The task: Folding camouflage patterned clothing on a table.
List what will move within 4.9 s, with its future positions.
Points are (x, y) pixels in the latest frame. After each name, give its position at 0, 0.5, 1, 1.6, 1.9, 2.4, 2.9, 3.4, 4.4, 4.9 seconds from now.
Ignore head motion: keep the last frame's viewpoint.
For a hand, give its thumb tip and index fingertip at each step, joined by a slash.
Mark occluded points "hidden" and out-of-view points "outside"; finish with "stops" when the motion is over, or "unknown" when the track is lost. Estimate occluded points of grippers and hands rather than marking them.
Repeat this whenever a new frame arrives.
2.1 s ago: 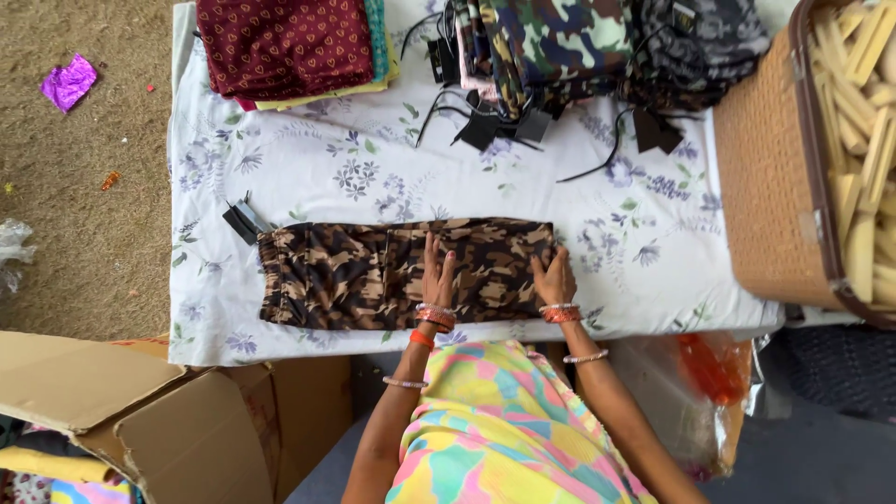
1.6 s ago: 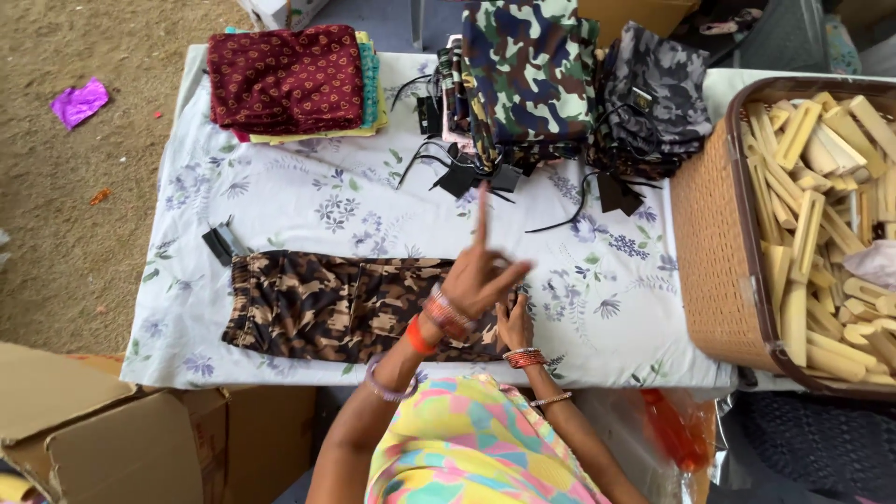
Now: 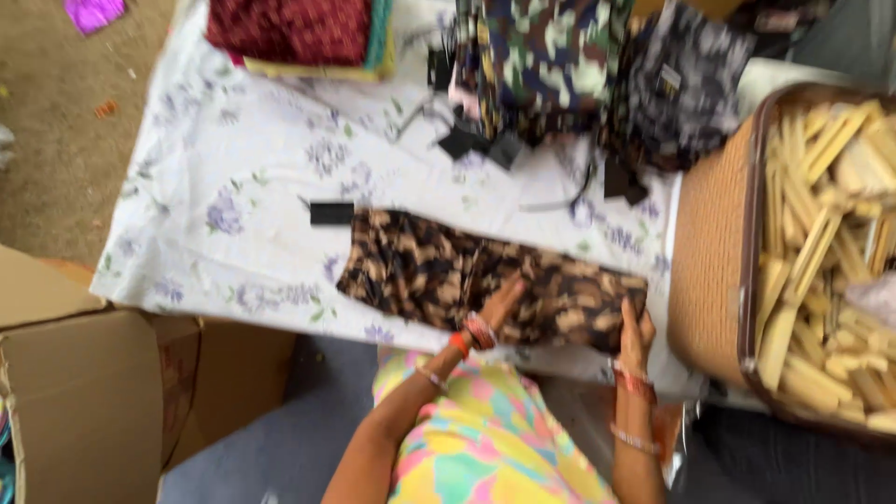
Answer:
brown camouflage pants: (490, 287) (435, 269) (390, 249) (373, 224) (393, 256) (400, 269) (411, 261) (401, 263) (289, 65) outside
left hand: (514, 296)/(518, 273) (486, 327)/(496, 316) (390, 321)/(401, 312) (361, 245)/(355, 214) (386, 243)/(375, 207) (367, 233)/(359, 214) (366, 238)/(338, 236) (351, 240)/(350, 244) (259, 76)/(259, 56) (225, 4)/outside
right hand: (627, 301)/(625, 294) (490, 252)/(499, 233) (360, 238)/(377, 219) (389, 229)/(402, 198) (427, 244)/(444, 213) (435, 257)/(458, 224) (457, 268)/(490, 248) (449, 269)/(484, 246) (338, 72)/(338, 34) (336, 4)/outside

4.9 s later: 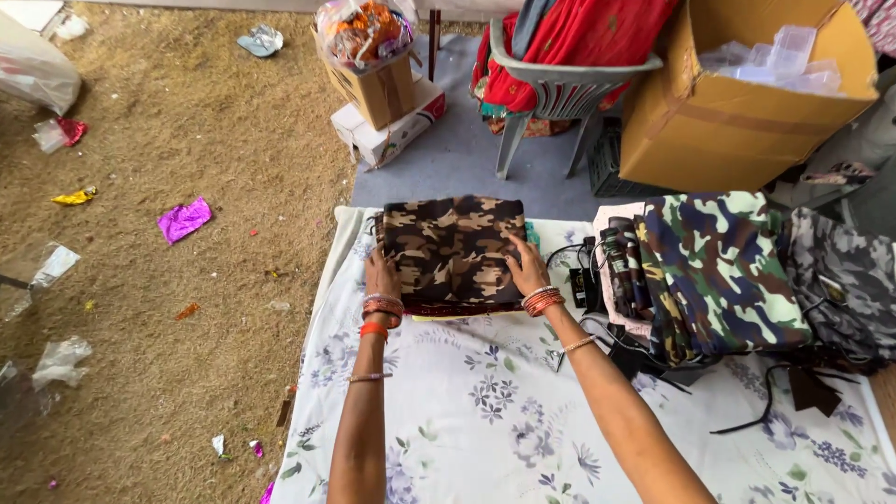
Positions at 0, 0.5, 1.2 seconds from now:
brown camouflage pants: (452, 252) (455, 257) (431, 251)
left hand: (390, 260)/(380, 239) (389, 271)/(383, 241) outside/(462, 475)
right hand: (506, 256)/(510, 230) (513, 274)/(522, 248) outside/(587, 494)

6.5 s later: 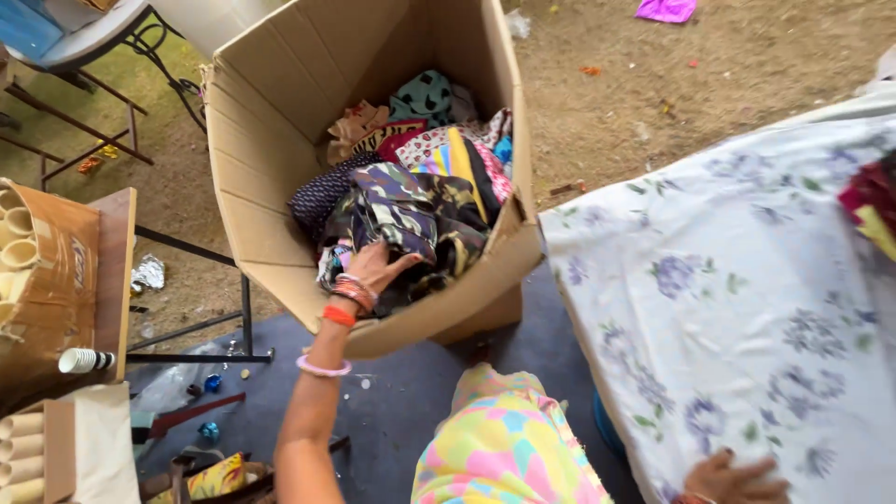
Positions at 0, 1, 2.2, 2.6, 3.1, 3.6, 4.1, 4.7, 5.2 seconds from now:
green and navy camouflage pants: (399, 224) (352, 229) outside (833, 413) (730, 488) (682, 455) (693, 475) (705, 473) outside
left hand: (413, 251)/(388, 247) (383, 200)/(342, 189) unknown
right hand: (728, 455)/(768, 462) (662, 466)/(709, 457) outside outside outside outside outside outside outside

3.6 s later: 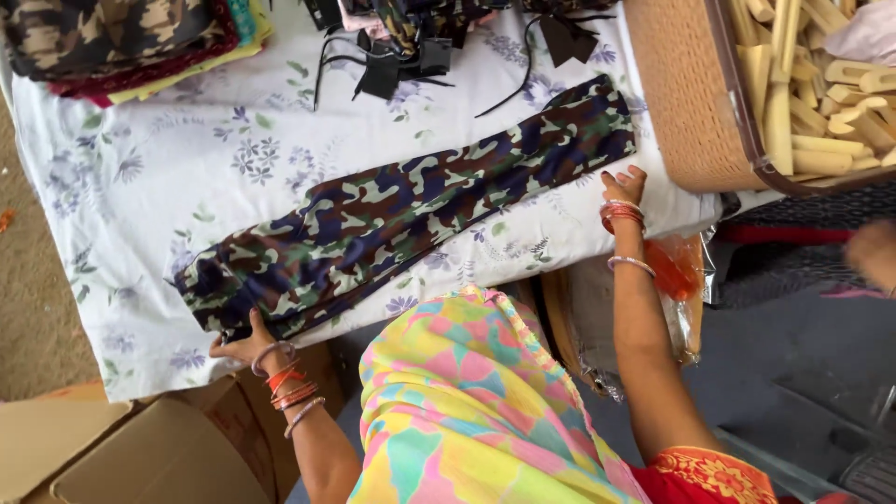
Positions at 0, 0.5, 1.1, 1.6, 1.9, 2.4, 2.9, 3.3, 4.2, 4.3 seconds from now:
green and navy camouflage pants: (413, 210) (416, 218) (406, 217) (446, 239) (442, 242) (445, 273) (389, 225) (388, 233) (379, 214) (378, 208)
left hand: (254, 310)/(219, 337) (244, 309)/(217, 334) (228, 308)/(188, 318) (268, 314)/(215, 313) (244, 318)/(219, 320) (184, 236)/(194, 233) (230, 274)/(213, 276) (259, 321)/(231, 323) (242, 330)/(207, 336) (243, 327)/(210, 334)
right hand: (603, 173)/(630, 166) (609, 160)/(629, 191) (610, 143)/(635, 147) (647, 205)/(672, 215) (650, 208)/(658, 212) (650, 140)/(633, 148) (626, 151)/(639, 131) (638, 191)/(664, 171) (639, 189)/(652, 177) (644, 180)/(658, 172)

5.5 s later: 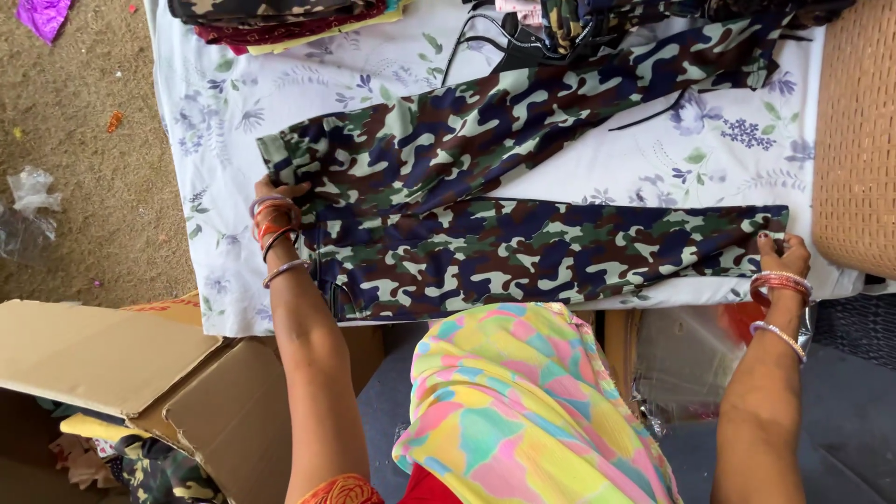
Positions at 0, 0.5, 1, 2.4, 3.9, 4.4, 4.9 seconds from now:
green and navy camouflage pants: (469, 199) (480, 180) (478, 176) (469, 179) stops
left hand: (308, 184)/(291, 182) (279, 172)/(238, 163) (311, 263)/(275, 280) (376, 243)/(340, 230) (382, 227)/(358, 202) (366, 201)/(345, 172) (323, 168)/(307, 151)
right hand: (758, 235)/(776, 236) (784, 220)/(802, 210) (768, 228)/(783, 229) (715, 217)/(745, 202) (678, 202)/(715, 183) (647, 195)/(687, 168) (724, 106)/(754, 86)

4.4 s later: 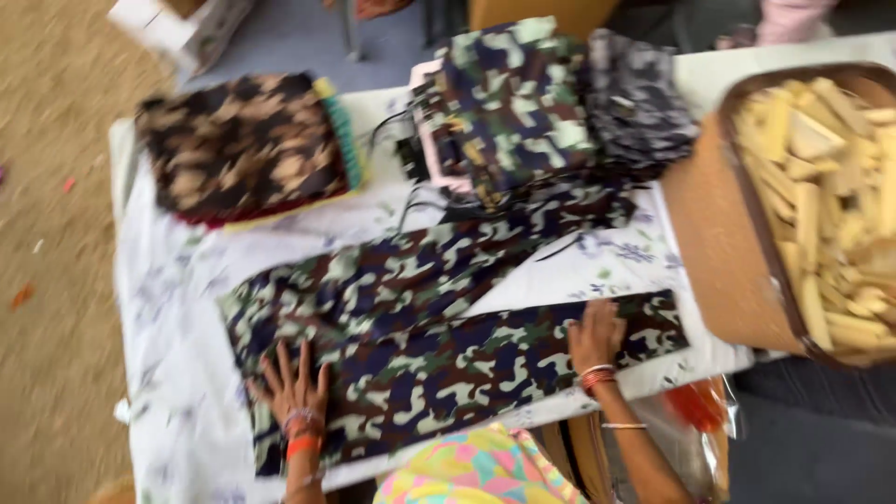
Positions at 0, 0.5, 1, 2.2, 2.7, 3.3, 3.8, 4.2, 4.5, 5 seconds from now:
green and navy camouflage pants: (427, 333) (427, 333) (429, 293) (456, 352) (462, 356) (468, 352) (463, 371) (461, 375) (468, 365) (459, 354)
left hand: (325, 366)/(302, 341) (278, 339)/(261, 324) (257, 295)/(258, 256) (253, 482)/(252, 475) (251, 458)/(225, 477) (262, 457)/(217, 473) (285, 398)/(277, 361) (286, 390)/(278, 381) (273, 373)/(262, 375) (272, 411)/(237, 411)
right hand: (574, 322)/(597, 297) (608, 248)/(623, 234) (578, 188)/(557, 171) (646, 293)/(645, 270) (657, 317)/(668, 306) (657, 323)/(674, 310) (667, 309)/(657, 284) (655, 303)/(647, 291) (664, 281)/(660, 285) (650, 298)/(664, 289)

